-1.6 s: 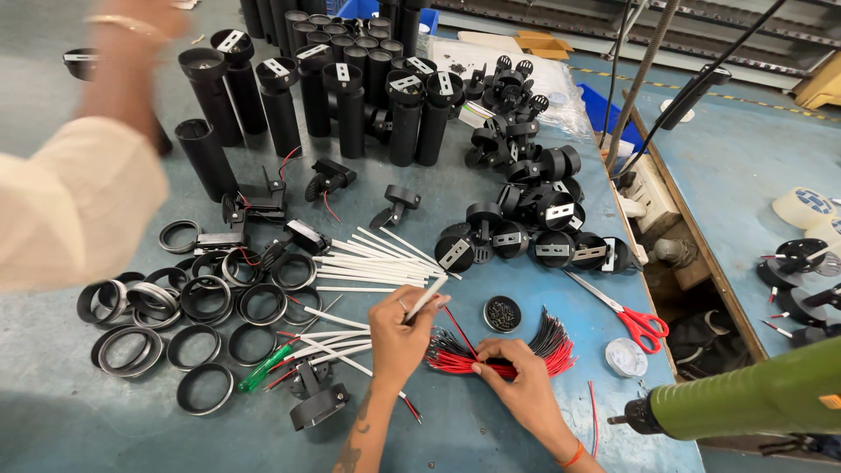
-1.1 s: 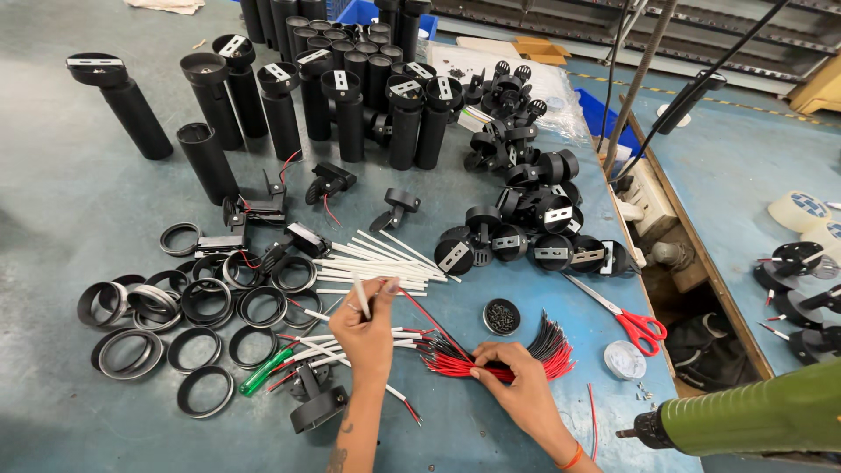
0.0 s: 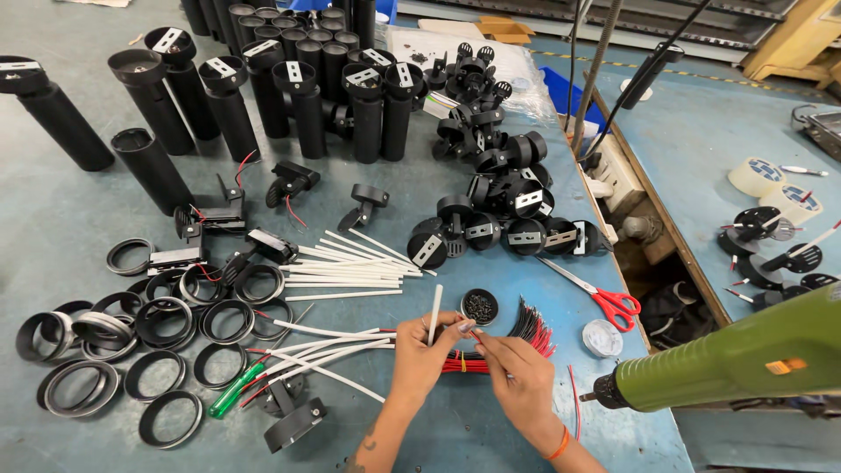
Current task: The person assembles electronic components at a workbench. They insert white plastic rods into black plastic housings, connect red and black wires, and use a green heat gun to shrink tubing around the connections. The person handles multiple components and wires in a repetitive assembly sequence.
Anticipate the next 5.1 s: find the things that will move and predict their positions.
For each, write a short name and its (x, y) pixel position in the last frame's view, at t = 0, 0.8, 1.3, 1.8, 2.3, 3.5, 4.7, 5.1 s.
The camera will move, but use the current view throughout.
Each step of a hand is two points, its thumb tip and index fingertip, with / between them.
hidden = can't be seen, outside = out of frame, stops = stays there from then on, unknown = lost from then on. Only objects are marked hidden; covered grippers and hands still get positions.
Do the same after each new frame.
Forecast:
white sleeve tube: (435, 317) (382, 313) (381, 315) (393, 313) (418, 317) (420, 303) stops
red and black wire pair: (506, 357) (476, 374) (476, 377) (478, 376) (491, 362) (488, 363) stops
left hand: (465, 322)/(468, 320) (360, 289)/(376, 275) (361, 289)/(377, 276) (378, 287)/(395, 273) (427, 304)/(435, 306) (411, 292)/(422, 295) stops
right hand: (481, 347)/(483, 332) (462, 372)/(460, 365) (462, 375)/(460, 367) (467, 372)/(465, 365) (483, 355)/(479, 344) (477, 358)/(478, 357) (481, 354)/(483, 348) (477, 359)/(478, 353)

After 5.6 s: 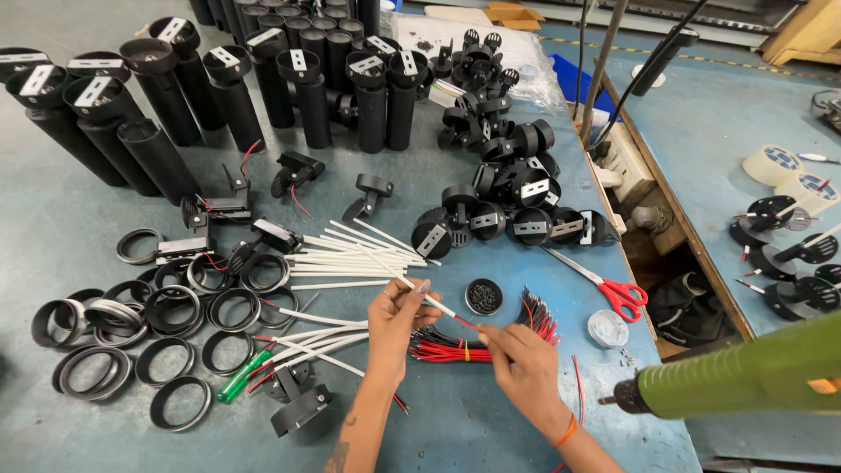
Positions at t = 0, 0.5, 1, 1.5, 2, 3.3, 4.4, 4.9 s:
white sleeve tube: (418, 289) (441, 310) (402, 316) (389, 337) (386, 341) (371, 341) (362, 336) (365, 343)
red and black wire pair: (486, 335) (490, 346) (461, 346) (421, 353) (400, 346) (375, 342) (366, 337) (368, 344)
left hand: (424, 288)/(427, 289) (458, 321)/(459, 316) (439, 333)/(437, 325) (422, 351)/(421, 344) (419, 354)/(419, 345) (422, 362)/(422, 353) (420, 358)/(420, 352) (412, 356)/(411, 352)
right hand: (484, 337)/(482, 326) (488, 342)/(497, 302) (472, 350)/(465, 340) (461, 373)/(448, 364) (453, 377)/(453, 361) (456, 378)/(453, 369) (450, 380)/(450, 370) (466, 357)/(458, 353)

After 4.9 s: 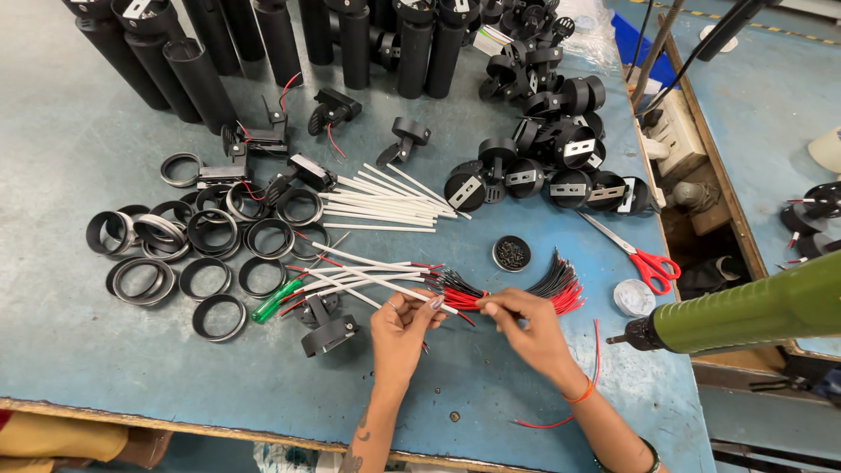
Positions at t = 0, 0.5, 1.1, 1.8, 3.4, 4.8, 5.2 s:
white sleeve tube: (390, 284) (396, 293) (404, 296) (424, 292) (515, 258) (499, 318) (506, 319)
red and black wire pair: (393, 285) (399, 293) (404, 296) (424, 292) (515, 256) (491, 319) (497, 321)
black round swivel mount housing: (327, 327) (327, 327) (327, 327) (327, 327) (327, 327) (345, 346) (388, 343)
left hand: (434, 300)/(433, 297) (435, 301)/(433, 300) (442, 305)/(439, 307) (448, 317)/(443, 312) (363, 360)/(365, 339) (372, 364)/(341, 337) (395, 355)/(385, 335)
right hand: (487, 307)/(479, 303) (470, 326)/(469, 322) (484, 307)/(473, 312) (466, 318)/(462, 291) (498, 282)/(487, 269) (476, 329)/(467, 312) (480, 334)/(474, 322)

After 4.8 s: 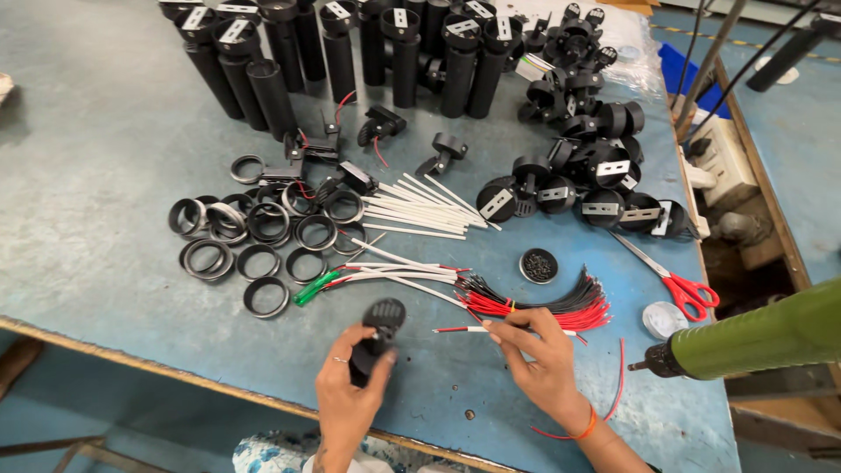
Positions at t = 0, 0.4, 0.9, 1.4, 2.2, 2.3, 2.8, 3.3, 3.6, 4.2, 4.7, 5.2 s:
white sleeve tube: (520, 330) (526, 327) (521, 330) (513, 332) (503, 325) (500, 324) (500, 322) (494, 326) (483, 330) (484, 327) (478, 325) (470, 328)
red and black wire pair: (513, 330) (517, 328) (515, 331) (510, 331) (505, 325) (502, 324) (502, 322) (496, 327) (485, 330) (484, 327) (478, 325) (470, 328)
black round swivel mount housing: (374, 342) (414, 343) (423, 343) (435, 338) (453, 325) (453, 324) (450, 321) (450, 324) (453, 325) (451, 324) (446, 320) (444, 323)
left hand: (397, 360)/(372, 331) (419, 355)/(411, 334) (426, 356)/(424, 336) (439, 351)/(442, 329) (455, 338)/(458, 315) (456, 337)/(458, 314) (454, 334)/(453, 311) (454, 337)/(457, 313) (455, 340)/(459, 317) (463, 342)/(450, 294) (384, 325)/(382, 304) (408, 332)/(411, 319)
right hand: (498, 338)/(489, 320) (500, 343)/(494, 330) (497, 349)/(485, 335) (496, 351)/(477, 335) (483, 340)/(479, 326) (482, 342)/(478, 322) (495, 334)/(493, 321) (490, 341)/(492, 327) (479, 346)/(480, 326) (483, 338)/(483, 321) stops

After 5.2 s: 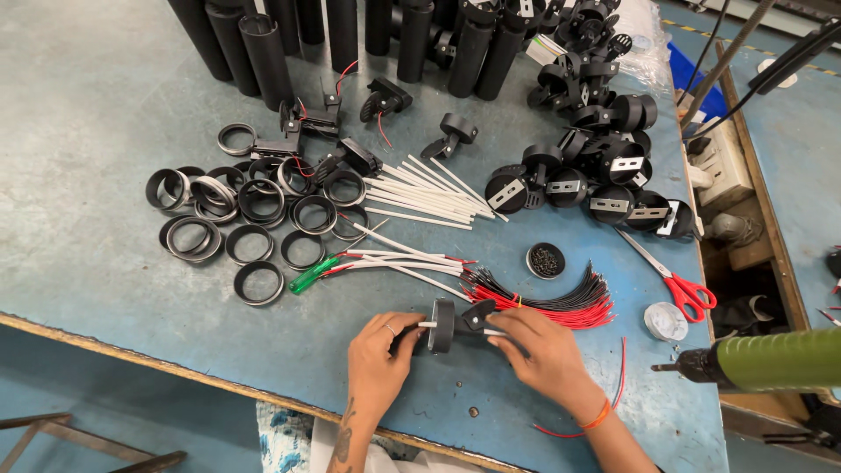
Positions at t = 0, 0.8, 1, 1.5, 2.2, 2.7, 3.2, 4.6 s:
white sleeve tube: (488, 331) (490, 337) (487, 339) (490, 339) (492, 344) (496, 354) (502, 352) (541, 312)
red and black wire pair: (488, 331) (490, 337) (487, 339) (490, 339) (492, 344) (496, 354) (505, 352) (541, 312)
black round swivel mount housing: (456, 323) (456, 330) (455, 330) (457, 330) (460, 336) (468, 347) (487, 340) (523, 338)
left hand: (415, 330)/(419, 316) (419, 334)/(418, 324) (420, 334)/(419, 325) (420, 335)/(420, 326) (425, 342)/(421, 318) (420, 355)/(420, 318) (474, 385)/(500, 332) (516, 391)/(511, 329)
right hand: (494, 341)/(495, 322) (538, 357)/(537, 346) (536, 361)/(537, 352) (533, 365)/(538, 355) (532, 372)/(536, 357) (529, 374)/(531, 352) (545, 328)/(540, 322) (539, 308)/(523, 308)

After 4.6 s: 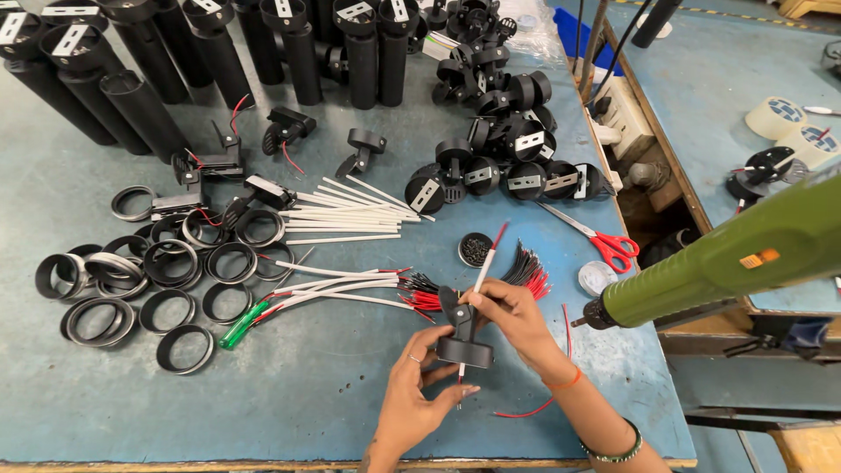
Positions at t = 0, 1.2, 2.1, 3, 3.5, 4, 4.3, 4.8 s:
white sleeve tube: (472, 305) (443, 319) (416, 317) (415, 311) (417, 314) (408, 312) (419, 304) (419, 304)
red and black wire pair: (472, 305) (443, 319) (416, 317) (415, 311) (417, 314) (408, 312) (419, 304) (419, 304)
black round swivel mount housing: (461, 334) (450, 345) (429, 343) (431, 340) (432, 346) (422, 340) (426, 340) (432, 337)
left hand: (466, 387)/(448, 328) (455, 371)/(438, 331) (421, 364)/(400, 319) (431, 361)/(408, 321) (431, 364)/(415, 334) (427, 359)/(407, 335) (432, 371)/(387, 334) (446, 365)/(425, 323)
right hand: (472, 300)/(459, 303) (455, 327)/(433, 317) (440, 358)/(424, 316) (448, 353)/(435, 319) (446, 354)/(436, 323) (444, 353)/(431, 319) (451, 361)/(434, 333) (452, 364)/(433, 329)

